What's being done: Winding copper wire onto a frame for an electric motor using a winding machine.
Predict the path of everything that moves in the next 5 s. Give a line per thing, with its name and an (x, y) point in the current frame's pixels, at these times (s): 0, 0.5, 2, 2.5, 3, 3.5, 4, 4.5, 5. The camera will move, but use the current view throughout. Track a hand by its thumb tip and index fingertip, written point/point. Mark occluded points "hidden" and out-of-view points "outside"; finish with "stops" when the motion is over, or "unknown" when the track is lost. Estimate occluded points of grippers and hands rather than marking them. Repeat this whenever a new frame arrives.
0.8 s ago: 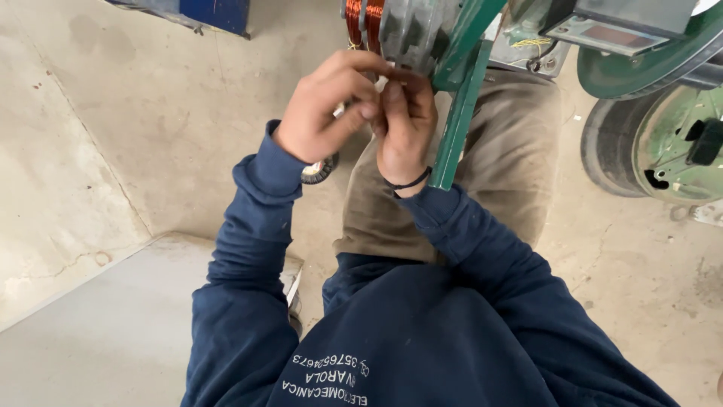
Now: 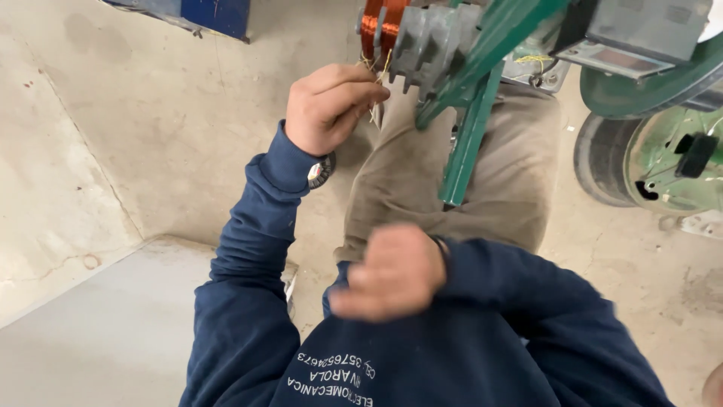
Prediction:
thin yellow tie wire: (386, 66) hidden (363, 59) (354, 93) (356, 78) (358, 62) (364, 63) (364, 63) (356, 66)
left hand: (369, 98)/(380, 90) (369, 100)/(379, 87) (352, 58)/(346, 50) (358, 76)/(353, 67) (364, 75)/(364, 66) (380, 96)/(369, 77) (368, 89)/(366, 77) (371, 82)/(366, 73) (374, 98)/(360, 88)
right hand: (353, 265)/(343, 274) (393, 81)/(375, 64) (390, 91)/(387, 79) (387, 92)/(386, 85) (390, 91)/(392, 85) (384, 97)/(385, 87) (396, 82)/(378, 66) (397, 78)/(390, 69) (385, 75)/(371, 59)

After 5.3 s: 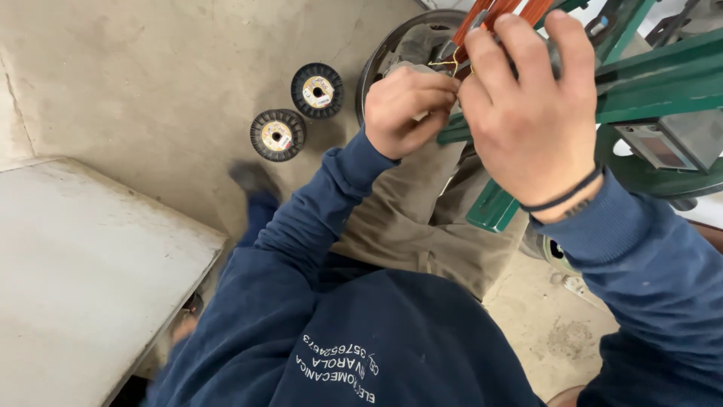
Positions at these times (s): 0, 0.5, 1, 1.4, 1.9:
thin yellow tie wire: (455, 68) (462, 68) (445, 63) (447, 91) (417, 64)
left hand: (447, 106)/(449, 98) (437, 64)/(424, 64) (415, 85)/(413, 73) (449, 98)/(442, 48) (407, 80)/(406, 70)
right hand: (496, 103)/(495, 86) (513, 107)/(515, 95) (472, 142)/(480, 130) (492, 260)/(504, 254) (540, 207)/(542, 208)

